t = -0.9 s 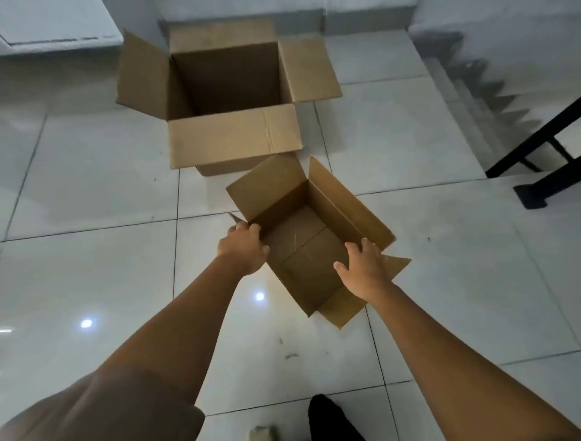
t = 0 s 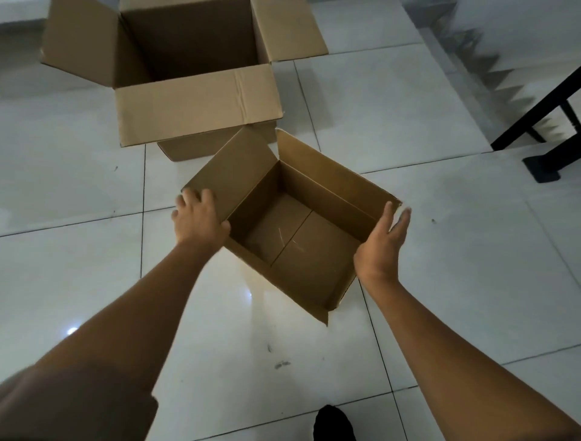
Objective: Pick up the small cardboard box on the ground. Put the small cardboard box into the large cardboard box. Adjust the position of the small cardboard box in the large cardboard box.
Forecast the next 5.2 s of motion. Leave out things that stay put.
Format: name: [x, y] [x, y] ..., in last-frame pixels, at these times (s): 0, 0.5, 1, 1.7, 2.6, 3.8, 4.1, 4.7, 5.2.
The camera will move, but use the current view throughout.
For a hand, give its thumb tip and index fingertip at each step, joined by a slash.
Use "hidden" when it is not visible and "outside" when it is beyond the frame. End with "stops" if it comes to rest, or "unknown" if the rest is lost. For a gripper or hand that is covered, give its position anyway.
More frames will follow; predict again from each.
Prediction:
small cardboard box: [290, 227] [295, 222] [300, 228] [290, 53] outside [174, 23] [181, 41] [175, 26] [175, 18]
large cardboard box: [192, 64] [192, 64] [192, 64] [192, 64] [192, 64] [192, 64] [192, 64] [188, 49] [186, 43]
left hand: [225, 222]/[207, 200] [219, 197]/[201, 196] [225, 210]/[217, 223] [46, 5]/[70, 65] outside [92, 44]/[89, 47] [112, 62]/[106, 53] [158, 82]/[139, 71] [160, 70]/[139, 54]
right hand: [369, 246]/[391, 202] [365, 225]/[374, 222] [379, 237]/[386, 236] [546, 25]/[524, 72] outside [252, 2]/[256, 9] [260, 28]/[261, 25] [221, 64]/[242, 50] [214, 53]/[239, 50]

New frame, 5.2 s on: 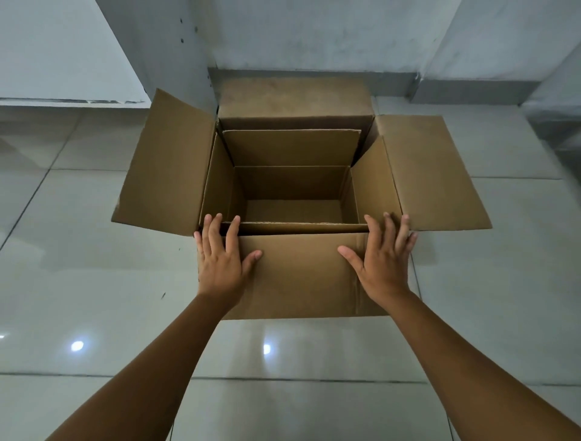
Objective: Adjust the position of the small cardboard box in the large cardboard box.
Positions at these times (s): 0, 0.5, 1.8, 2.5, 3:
small cardboard box: [295, 184] [285, 133] [276, 72] [245, 72] [246, 72]
large cardboard box: [298, 205] [286, 157] [279, 91] [248, 91] [247, 93]
left hand: [258, 246]/[234, 215] [249, 178]/[232, 154] [214, 90]/[186, 82] [193, 86]/[161, 75] [226, 110]/[208, 88]
right hand: [341, 243]/[367, 223] [323, 182]/[347, 165] [305, 113]/[326, 105] [271, 114]/[297, 107] [268, 114]/[293, 107]

